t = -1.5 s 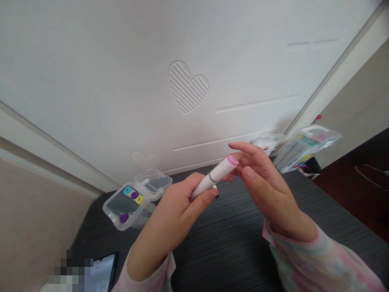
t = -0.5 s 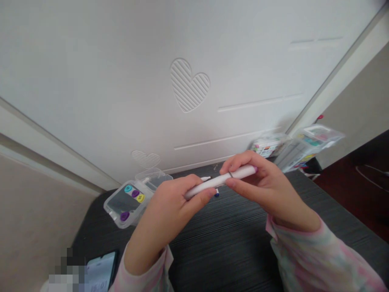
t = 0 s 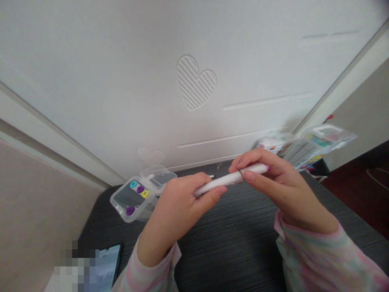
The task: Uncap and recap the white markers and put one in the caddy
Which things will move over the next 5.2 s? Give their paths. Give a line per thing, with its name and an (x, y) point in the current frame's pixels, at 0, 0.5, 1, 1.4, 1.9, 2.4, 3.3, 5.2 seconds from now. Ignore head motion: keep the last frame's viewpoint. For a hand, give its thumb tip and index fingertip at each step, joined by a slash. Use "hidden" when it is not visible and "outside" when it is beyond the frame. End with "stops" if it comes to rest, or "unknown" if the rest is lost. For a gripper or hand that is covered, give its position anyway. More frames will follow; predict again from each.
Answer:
white marker with pink cap: (226, 180) (239, 191) (239, 192) (238, 192) (241, 194) (244, 198) (249, 206) (29, 193)
left hand: (222, 189)/(211, 198) (237, 200)/(221, 205) (238, 202)/(220, 207) (237, 202)/(219, 207) (242, 205)/(220, 208) (243, 209)/(219, 210) (253, 214)/(232, 221) (109, 187)/(96, 190)
right hand: (242, 174)/(237, 173) (270, 149)/(252, 160) (262, 154)/(247, 166) (262, 156)/(248, 167) (270, 157)/(252, 170) (285, 156)/(251, 172) (271, 152)/(256, 166) unknown

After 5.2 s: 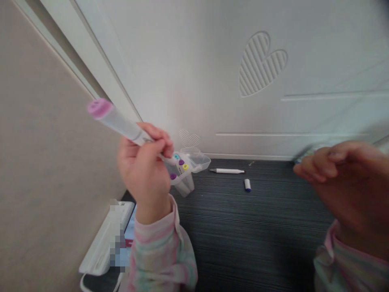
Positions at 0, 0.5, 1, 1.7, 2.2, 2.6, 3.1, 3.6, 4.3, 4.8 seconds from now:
white marker with pink cap: (135, 134) (155, 136) (171, 160) (170, 166) stops
white dual-tip marker with dark nibs: (227, 171) (227, 171) (227, 171) (227, 171) (236, 171) (238, 163) (240, 159) (234, 154) (201, 153) (205, 158)
left hand: (178, 145)/(176, 142) (167, 127)/(161, 139) (173, 127)/(167, 140) (216, 139)/(213, 150) (233, 173)/(237, 172) (236, 169)/(244, 161) (244, 159)/(244, 138) (240, 163)/(246, 141) (211, 139)/(199, 152) (215, 139)/(203, 160)

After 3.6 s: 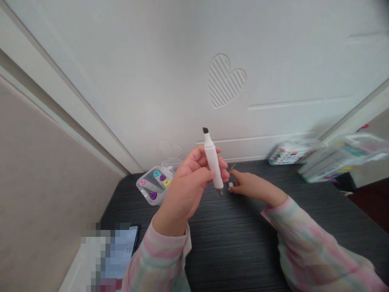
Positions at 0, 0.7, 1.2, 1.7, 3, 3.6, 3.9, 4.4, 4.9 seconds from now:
white dual-tip marker with dark nibs: (213, 164) (180, 168) (186, 172) (196, 171) (231, 188) (231, 191) (232, 191) stops
white marker cap with blue end: (231, 187) (227, 186) (229, 194) (244, 172) (258, 187) (254, 189) (256, 190) (256, 189) (258, 194)
left hand: (217, 175)/(220, 154) (186, 155)/(176, 170) (191, 155)/(182, 177) (220, 164)/(207, 184) (244, 188)/(233, 194) (245, 191)/(233, 198) (248, 190)/(236, 196) (244, 192)/(239, 193) (235, 190)/(239, 179)
right hand: (228, 188)/(228, 180) (229, 193)/(224, 190) (233, 202)/(224, 198) (246, 180)/(236, 175) (257, 193)/(254, 189) (251, 198)/(247, 193) (255, 198)/(246, 186) (266, 183)/(251, 173) (238, 198)/(233, 193)

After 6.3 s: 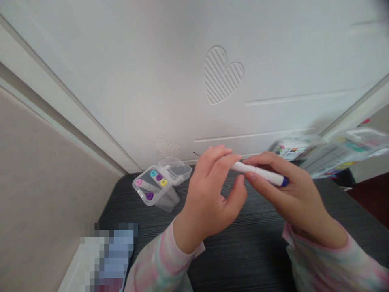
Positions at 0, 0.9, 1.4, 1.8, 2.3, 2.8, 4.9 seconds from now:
white dual-tip marker with dark nibs: (240, 167) (227, 166) (229, 161) (223, 167) (211, 177) (208, 189) (281, 148)
white marker cap with blue end: (273, 178) (266, 179) (268, 178) (267, 184) (250, 195) (252, 214) (285, 184)
left hand: (237, 178)/(243, 160) (196, 154)/(177, 147) (185, 154)/(171, 145) (170, 147)/(180, 146) (191, 150)/(199, 163) (199, 164)/(197, 191) unknown
right hand: (245, 174)/(242, 167) (242, 177)/(239, 170) (243, 173)/(240, 166) (240, 181)/(237, 173) (229, 194)/(224, 184) (266, 195)/(239, 189) (282, 158)/(274, 162)

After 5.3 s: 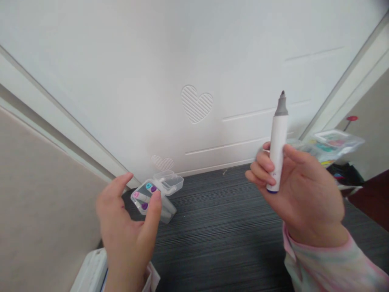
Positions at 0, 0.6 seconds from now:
white dual-tip marker with dark nibs: (278, 140) (296, 130)
white marker cap with blue end: (274, 178) (292, 174)
left hand: (157, 195)/(127, 174) (170, 203)/(144, 197)
right hand: (281, 144)/(269, 150) (299, 138)/(285, 135)

